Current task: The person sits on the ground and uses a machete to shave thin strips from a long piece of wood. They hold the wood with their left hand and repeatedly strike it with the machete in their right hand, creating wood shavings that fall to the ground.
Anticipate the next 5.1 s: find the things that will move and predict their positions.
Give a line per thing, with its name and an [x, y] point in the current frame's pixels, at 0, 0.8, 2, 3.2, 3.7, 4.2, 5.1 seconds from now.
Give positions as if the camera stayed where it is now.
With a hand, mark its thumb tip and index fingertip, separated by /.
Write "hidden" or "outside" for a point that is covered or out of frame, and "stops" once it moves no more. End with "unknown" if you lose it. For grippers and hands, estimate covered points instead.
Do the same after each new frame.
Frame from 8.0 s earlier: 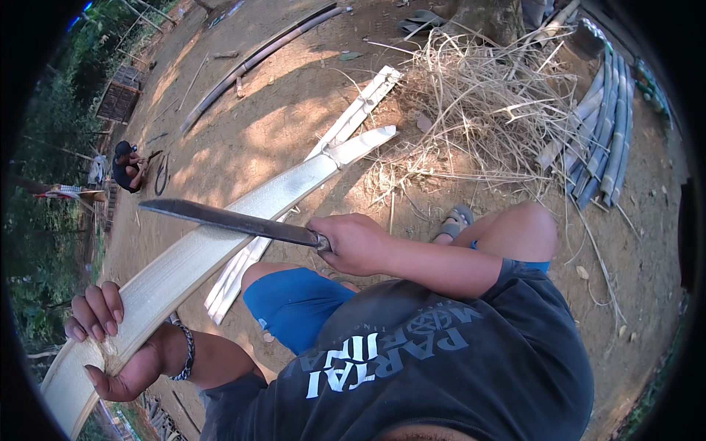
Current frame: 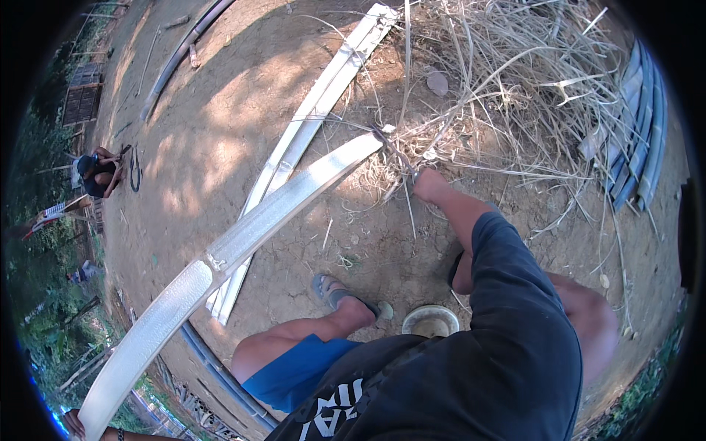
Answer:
machete: [395, 151] [383, 160] [328, 213] [388, 156] [330, 202] [365, 185] [403, 162]
long split bamboo slat: [182, 295] [184, 298] [208, 316] [195, 322] [192, 318] [198, 324] [197, 316]
right hand: [414, 191]/[416, 188] [404, 192]/[409, 189] [382, 219]/[380, 214] [412, 190]/[416, 188] [379, 221]/[379, 213] [411, 204]/[413, 200] [428, 192]/[431, 190]

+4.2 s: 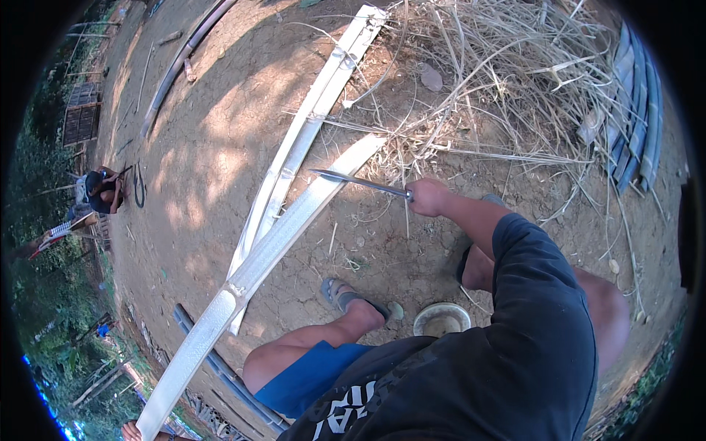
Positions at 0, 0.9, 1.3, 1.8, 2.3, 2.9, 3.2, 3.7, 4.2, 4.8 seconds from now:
machete: [370, 184] [407, 159] [396, 164] [407, 153] [409, 156] [411, 185] [418, 179] [336, 278] [242, 375] [283, 314]
long split bamboo slat: [205, 329] [205, 320] [208, 320] [211, 314] [213, 321] [177, 397] outside outside outside [201, 437]
left hand: outside outside/[127, 433] outside/[130, 435] [137, 439]/[133, 427] [144, 440]/[141, 429] outside outside unknown
right hand: [416, 201]/[418, 197] [433, 189]/[436, 187] [427, 192]/[431, 192] [430, 184]/[433, 179] [421, 188]/[427, 187] [414, 226]/[420, 229] [408, 218]/[414, 217] [388, 337]/[395, 298] [332, 388]/[328, 371] [363, 337]/[357, 323]

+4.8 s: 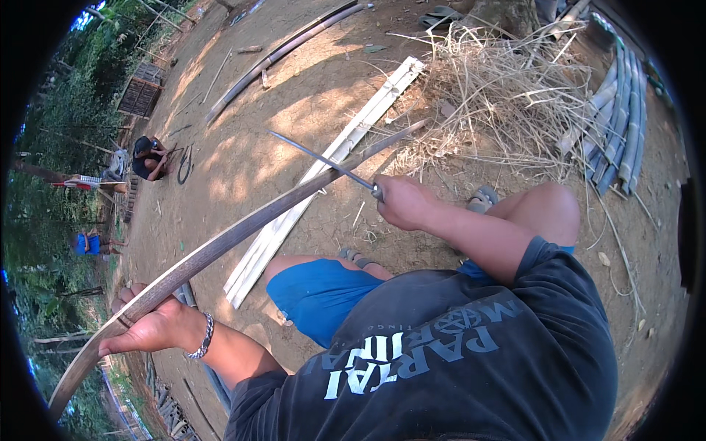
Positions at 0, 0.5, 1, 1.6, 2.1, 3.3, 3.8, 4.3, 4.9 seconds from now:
machete: [336, 168] [299, 198] [308, 179] [393, 126] [428, 121] [427, 133] [434, 158] [396, 146] [370, 168]
long split bamboo slat: [204, 256] [209, 252] [211, 231] [231, 199] [219, 194] [223, 193] [218, 194] [230, 230] [238, 271]
left hand: [101, 349]/[105, 308] [107, 340]/[108, 307] [89, 318]/[114, 286] [56, 265]/[83, 241] [32, 235]/[51, 209] [55, 217]/[65, 213] [77, 277]/[98, 245] [151, 325]/[168, 263] [177, 364]/[195, 304]
right hand: [385, 202]/[382, 193] [372, 212]/[369, 203] [377, 192]/[374, 186] [417, 151]/[416, 149] [444, 144]/[443, 143] [434, 153]/[436, 152] [422, 179]/[423, 182] [407, 189]/[411, 186] [399, 220]/[398, 211]

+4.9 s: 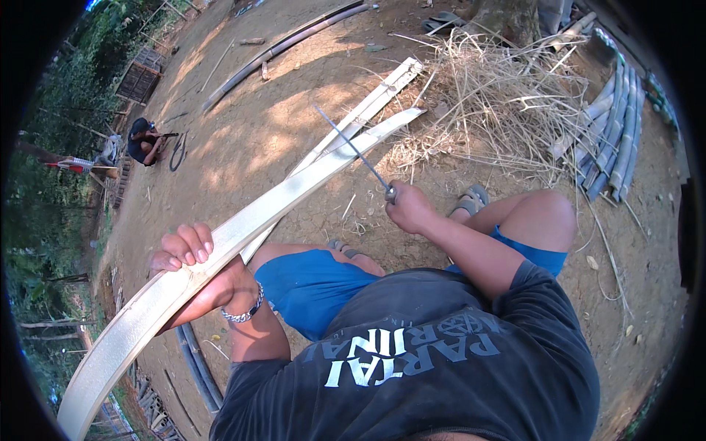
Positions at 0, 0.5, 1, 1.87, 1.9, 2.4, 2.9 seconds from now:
machete: [361, 157] [327, 169] [340, 164] [346, 153] [342, 155] [379, 139] [352, 146]
long split bamboo slat: [226, 240] [225, 231] [234, 228] [239, 224] [240, 222] [237, 231] [206, 218]
left hand: [156, 336]/[181, 270] [148, 332]/[175, 269] [150, 333]/[177, 269] [149, 332]/[176, 269] [149, 330]/[176, 266] [150, 330]/[179, 269] [74, 341]/[97, 283]
right hand: [386, 208]/[386, 200] [374, 212]/[373, 204] [379, 208]/[379, 201] [388, 188]/[387, 184] [387, 188]/[386, 183] [405, 178]/[406, 175] [380, 188]/[381, 184]

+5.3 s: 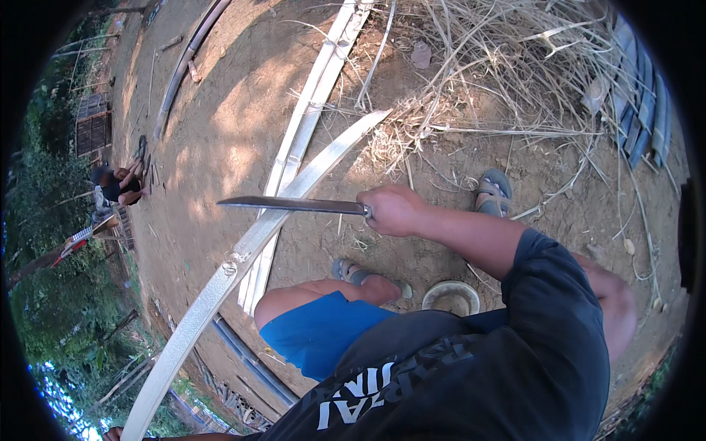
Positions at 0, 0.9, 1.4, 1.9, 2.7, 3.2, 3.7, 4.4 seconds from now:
machete: [303, 205] [394, 130] [366, 117] [232, 206] [433, 147] [437, 145] [301, 218] [325, 238]
long split bamboo slat: hidden hidden [186, 357] [210, 415] [195, 392] [180, 404] outside outside
right hand: [378, 209]/[377, 201] [412, 162]/[419, 164] [372, 175]/[391, 158] [296, 246]/[297, 218] [438, 184]/[444, 178] [444, 183]/[446, 182] [363, 288]/[371, 262] [376, 286]/[376, 271]

